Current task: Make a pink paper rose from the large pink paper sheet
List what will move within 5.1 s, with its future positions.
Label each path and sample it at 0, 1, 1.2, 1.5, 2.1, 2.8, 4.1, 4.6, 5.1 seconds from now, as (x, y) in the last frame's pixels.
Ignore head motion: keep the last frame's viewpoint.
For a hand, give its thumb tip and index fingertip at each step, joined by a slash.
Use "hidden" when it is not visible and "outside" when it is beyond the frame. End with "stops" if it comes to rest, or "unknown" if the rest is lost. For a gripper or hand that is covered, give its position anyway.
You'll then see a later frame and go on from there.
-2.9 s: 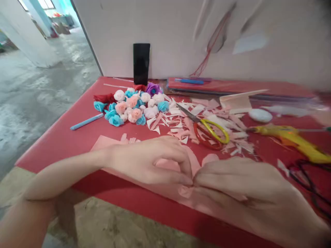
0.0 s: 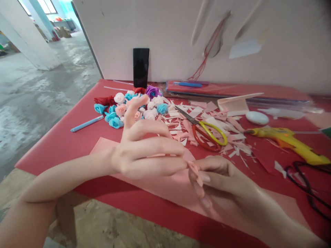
small pink paper rosebud: (195, 172) (195, 178) (195, 179) (196, 180) (195, 185) (191, 182) (193, 187) stops
right hand: (194, 177)/(199, 183) (193, 181)/(197, 184) (195, 184)/(194, 181) (194, 180)/(191, 177) (197, 188)/(195, 186) (192, 191)/(199, 199) (195, 187)/(199, 201) (192, 193)/(196, 199) (188, 194)/(201, 215)

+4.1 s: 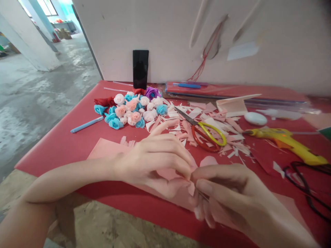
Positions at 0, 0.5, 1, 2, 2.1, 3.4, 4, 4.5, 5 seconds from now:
small pink paper rosebud: (191, 187) (187, 189) (188, 188) (188, 186) (187, 185) (195, 182) (193, 179) (193, 178) (195, 176)
left hand: (195, 187)/(188, 182) (197, 192)/(187, 185) (192, 189)/(187, 188) (193, 192)/(189, 188) (193, 188)/(188, 187) (190, 185)/(184, 185) (188, 175)/(186, 173) (193, 179)/(186, 175) unknown
right hand: (193, 187)/(197, 201) (190, 193)/(194, 199) (187, 194)/(199, 214) (184, 193)/(194, 204) (182, 194)/(190, 192) (187, 191)/(194, 191) (190, 188)/(195, 186) (196, 183)/(198, 184) (198, 183)/(197, 182)

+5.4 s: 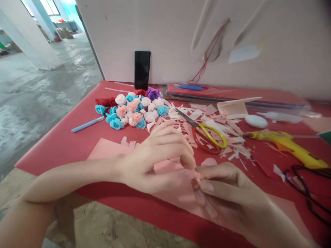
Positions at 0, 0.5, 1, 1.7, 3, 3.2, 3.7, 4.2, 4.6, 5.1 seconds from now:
small pink paper rosebud: (197, 176) (195, 179) (194, 178) (194, 176) (186, 188) (187, 191) (187, 190) (189, 190) (191, 193) (199, 181)
left hand: (199, 175)/(189, 178) (198, 178)/(190, 182) (189, 175)/(189, 184) (199, 177)/(186, 179) (194, 185)/(177, 192) (194, 187)/(177, 193) (194, 184)/(179, 192) (194, 183)/(182, 193) (196, 184)/(186, 196) (196, 171)/(190, 189)
right hand: (198, 187)/(197, 178) (195, 186)/(200, 190) (192, 185)/(198, 186) (188, 183)/(197, 193) (185, 195)/(189, 198) (186, 193)/(186, 196) (185, 192)/(189, 201) (191, 185)/(192, 198) (195, 189)/(188, 194) (193, 180)/(192, 187)

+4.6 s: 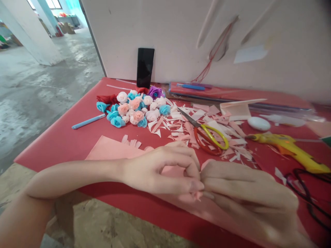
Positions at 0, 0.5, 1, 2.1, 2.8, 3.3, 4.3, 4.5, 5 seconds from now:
small pink paper rosebud: (197, 195) (205, 183) (202, 186) (197, 196) (203, 190) (196, 190) (188, 184) (189, 186) (189, 187)
left hand: (202, 186)/(191, 198) (203, 173)/(196, 191) (202, 179)/(191, 189) (203, 188)/(189, 194) (210, 197)/(203, 191) (207, 194)/(195, 189) (189, 184)/(187, 185) (191, 187)/(189, 187) (194, 190)/(191, 188)
right hand: (200, 191)/(195, 196) (199, 182)/(197, 189) (193, 187)/(197, 196) (196, 197)/(199, 195) (204, 199)/(206, 207) (196, 196)/(197, 194) (187, 189)/(189, 193) (190, 191)/(193, 198) (193, 191)/(195, 191)

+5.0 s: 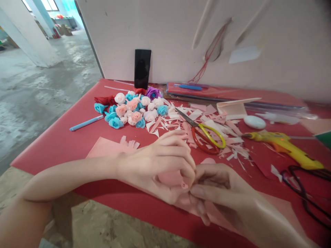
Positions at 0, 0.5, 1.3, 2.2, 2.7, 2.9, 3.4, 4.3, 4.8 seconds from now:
small pink paper rosebud: (185, 186) (188, 178) (190, 178) (188, 169) (186, 179) (195, 180) (216, 204) (202, 178) (207, 173)
left hand: (190, 188)/(186, 187) (193, 177)/(189, 177) (189, 178)/(191, 180) (191, 169)/(185, 168) (189, 175)/(189, 179) (193, 178)/(192, 181) (205, 204)/(205, 198) (202, 185)/(197, 178) (199, 175)/(197, 169)
right hand: (189, 190)/(190, 189) (191, 181)/(193, 184) (193, 182)/(197, 182) (188, 172)/(187, 181) (186, 180)/(185, 187) (190, 179)/(188, 181) (204, 196)/(204, 200) (194, 179)/(186, 184) (194, 175)/(193, 179)

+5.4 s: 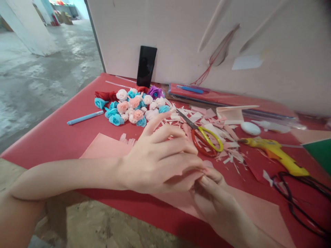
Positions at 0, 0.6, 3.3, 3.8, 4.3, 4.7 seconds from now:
small pink paper rosebud: (203, 172) (201, 175) (214, 173) (212, 178) (210, 185) (208, 193)
left hand: (204, 171)/(201, 168) (197, 165)/(200, 165) (195, 179)/(203, 182) (198, 179)/(200, 184) (207, 188)/(213, 184) (200, 178)/(204, 192)
right hand: (189, 174)/(189, 187) (188, 173)/(183, 188) (220, 204)/(210, 185) unknown

